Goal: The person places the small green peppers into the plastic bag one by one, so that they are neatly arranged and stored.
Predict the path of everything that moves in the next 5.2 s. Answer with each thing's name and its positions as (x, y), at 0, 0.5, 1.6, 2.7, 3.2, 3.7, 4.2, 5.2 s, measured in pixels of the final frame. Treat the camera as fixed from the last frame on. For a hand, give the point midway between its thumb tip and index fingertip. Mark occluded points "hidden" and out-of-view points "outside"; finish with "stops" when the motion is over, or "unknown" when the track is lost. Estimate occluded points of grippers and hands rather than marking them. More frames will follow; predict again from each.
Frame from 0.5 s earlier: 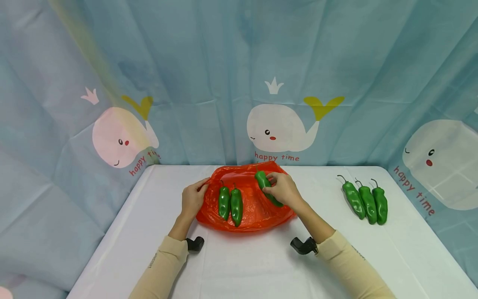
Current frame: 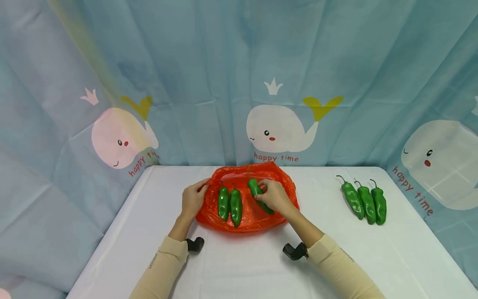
green pepper: (260, 196) (253, 202) (246, 207) stops
right hand: (251, 193) (245, 197) (246, 199) (293, 183) (311, 181) (327, 181) (341, 187) (346, 192)

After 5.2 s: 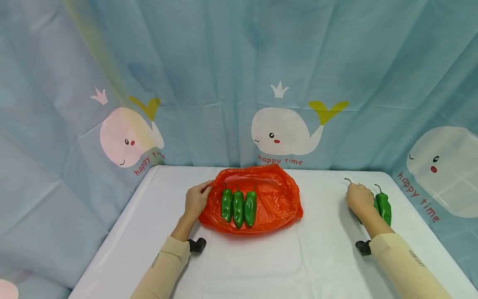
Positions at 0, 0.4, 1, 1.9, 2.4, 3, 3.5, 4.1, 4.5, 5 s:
green pepper: (356, 205) (355, 205) (353, 204) (345, 202) (340, 198) (336, 194) (334, 190) (332, 186) (328, 186) (320, 183)
right hand: (350, 196) (350, 195) (348, 197) (340, 195) (334, 190) (329, 185) (328, 180) (326, 176) (322, 176) (315, 174)

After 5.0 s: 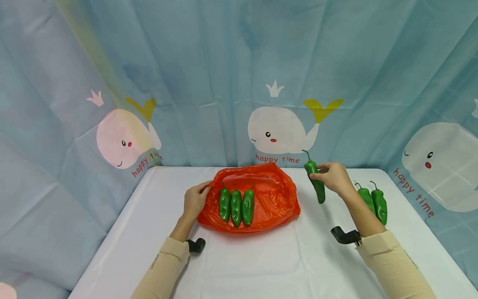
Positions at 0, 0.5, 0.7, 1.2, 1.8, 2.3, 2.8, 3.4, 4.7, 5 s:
green pepper: (316, 181) (307, 180) (302, 179) (289, 182) (278, 187) (270, 195) (266, 201) (263, 202) stops
right hand: (311, 172) (301, 170) (296, 170) (281, 174) (269, 179) (261, 186) (258, 193) (255, 196) (295, 173) (312, 173)

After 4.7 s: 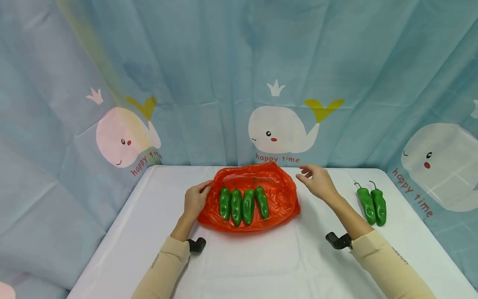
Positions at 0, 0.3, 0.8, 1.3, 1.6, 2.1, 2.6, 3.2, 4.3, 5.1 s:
green pepper: (367, 205) (367, 205) (367, 205) (367, 205) (367, 205) (366, 207) (365, 207) (363, 207) (359, 204) (345, 194)
right hand: (296, 173) (312, 172) (333, 176) (349, 184) (357, 192) (362, 196) (362, 196) (361, 195) (359, 196) (341, 186)

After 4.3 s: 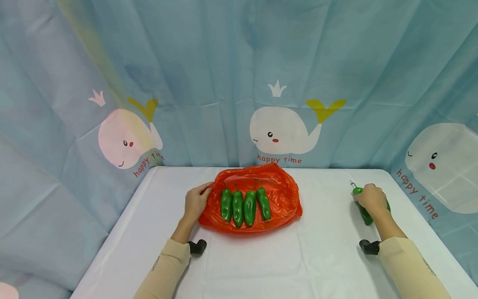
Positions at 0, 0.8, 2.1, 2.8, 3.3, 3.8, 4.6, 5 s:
green pepper: (362, 206) (347, 195) (322, 182) (303, 179) (290, 181) (280, 183) (272, 194) (274, 197)
right hand: (362, 197) (344, 187) (316, 172) (296, 167) (282, 169) (271, 173) (263, 187) (264, 189)

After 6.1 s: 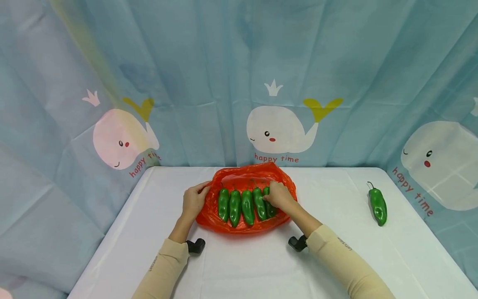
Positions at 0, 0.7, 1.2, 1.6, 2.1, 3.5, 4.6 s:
right hand: (262, 197) (271, 181) (295, 175) (317, 174) (343, 174) (377, 200) (377, 202)

